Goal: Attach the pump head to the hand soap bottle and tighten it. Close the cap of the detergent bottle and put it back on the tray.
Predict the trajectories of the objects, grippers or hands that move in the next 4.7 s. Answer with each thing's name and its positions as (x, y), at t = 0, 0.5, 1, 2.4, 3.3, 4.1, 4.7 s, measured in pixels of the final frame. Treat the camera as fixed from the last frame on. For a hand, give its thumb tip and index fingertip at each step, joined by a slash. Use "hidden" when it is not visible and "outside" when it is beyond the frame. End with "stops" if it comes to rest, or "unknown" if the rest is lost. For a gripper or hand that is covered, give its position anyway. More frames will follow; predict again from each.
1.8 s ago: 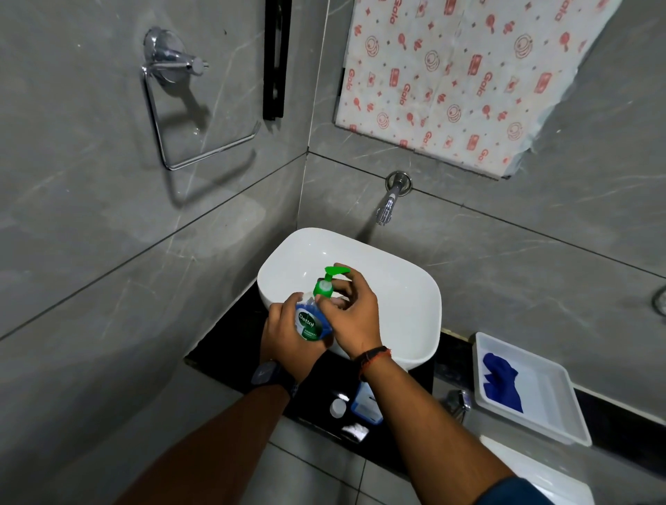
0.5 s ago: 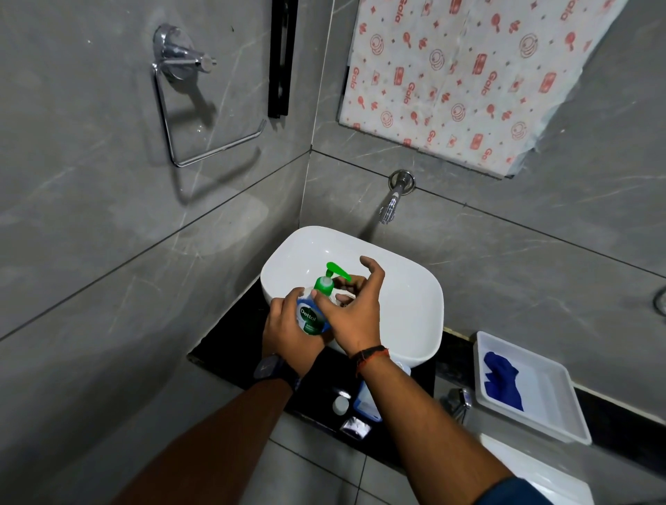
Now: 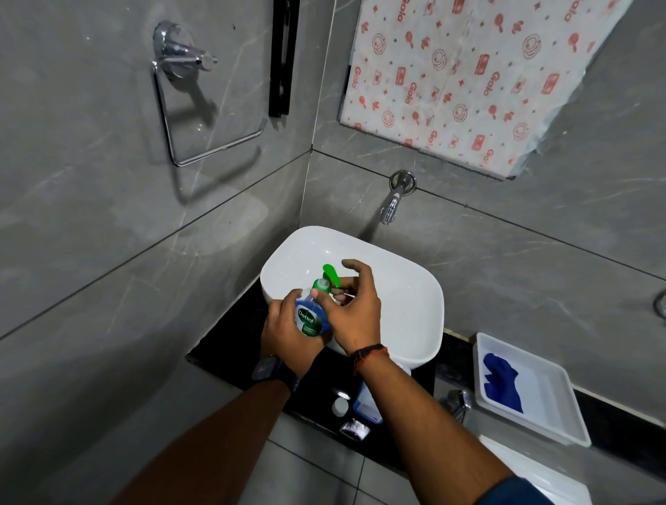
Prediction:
blue hand soap bottle: (310, 315) (296, 316) (271, 317) (248, 339) stops
green pump head: (327, 279) (305, 282) (276, 290) (247, 315) stops
translucent detergent bottle: (367, 403) (367, 403) (367, 403) (367, 403) (383, 389) (396, 380) (404, 364)
white bottle cap: (340, 407) (340, 407) (340, 407) hidden (344, 382) (411, 343) (418, 336)
left hand: (319, 311)/(302, 290) (317, 331)/(286, 295) (290, 333)/(269, 301) (280, 370)/(253, 368) (350, 384)/(343, 374) (417, 353)/(415, 332) (394, 322)/(394, 312)
right hand: (309, 293)/(337, 261) (299, 292)/(299, 272) (272, 297)/(268, 279) (330, 354)/(336, 346) (372, 408)/(392, 375) (382, 390)/(408, 357) (390, 379)/(417, 349)

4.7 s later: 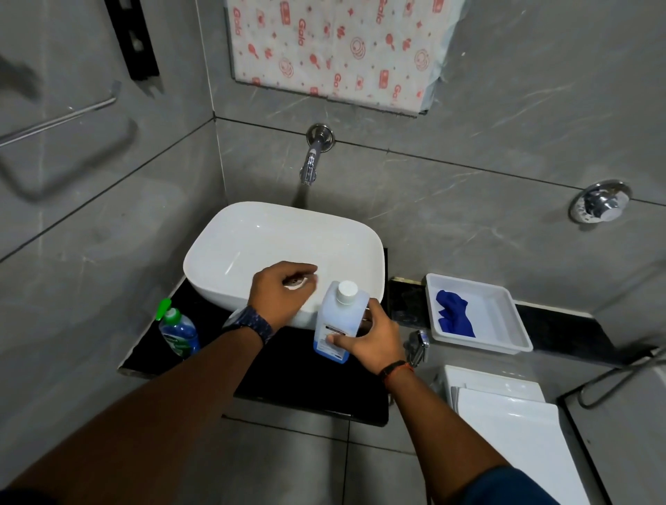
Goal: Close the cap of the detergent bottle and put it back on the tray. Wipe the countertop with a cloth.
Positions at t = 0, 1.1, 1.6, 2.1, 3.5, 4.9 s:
translucent detergent bottle: (339, 322) (359, 274) (474, 277) (501, 286) (493, 291) (493, 291)
white bottle cap: (348, 291) (376, 242) (499, 253) (515, 269) (506, 274) (506, 274)
blue cloth: (454, 313) (454, 313) (454, 313) (454, 313) (465, 283) (312, 349)
left hand: (318, 282)/(317, 273) (354, 308)/(348, 274) (443, 295)/(437, 261) (459, 299)/(446, 271) (455, 293)/(449, 279) (262, 376)/(250, 335)
right hand: (328, 340)/(351, 303) (337, 281)/(374, 255) (463, 275)/(494, 269) (490, 285)/(514, 280) (467, 290)/(474, 275) (300, 354)/(311, 337)

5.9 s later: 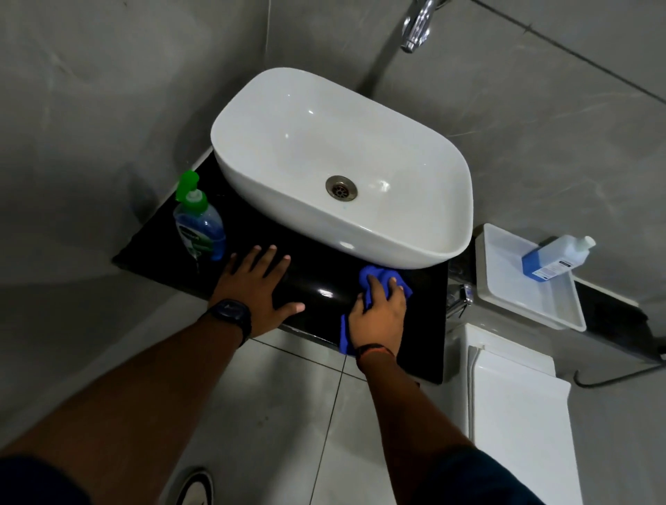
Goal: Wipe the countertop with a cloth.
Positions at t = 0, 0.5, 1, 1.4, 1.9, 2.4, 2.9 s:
blue cloth: (373, 288) (334, 300) (370, 292) (341, 299) (339, 293) (379, 311) (521, 288)
left hand: (300, 302)/(285, 252) (299, 311)/(279, 258) (307, 314)/(289, 256) (307, 313)/(289, 255) (309, 314)/(289, 257) (327, 320)/(324, 291) (497, 305)/(496, 285)
right hand: (356, 298)/(366, 276) (335, 314)/(329, 292) (358, 302)/(364, 278) (348, 315)/(345, 291) (339, 311)/(337, 284) (392, 326)/(388, 301) (526, 296)/(533, 279)

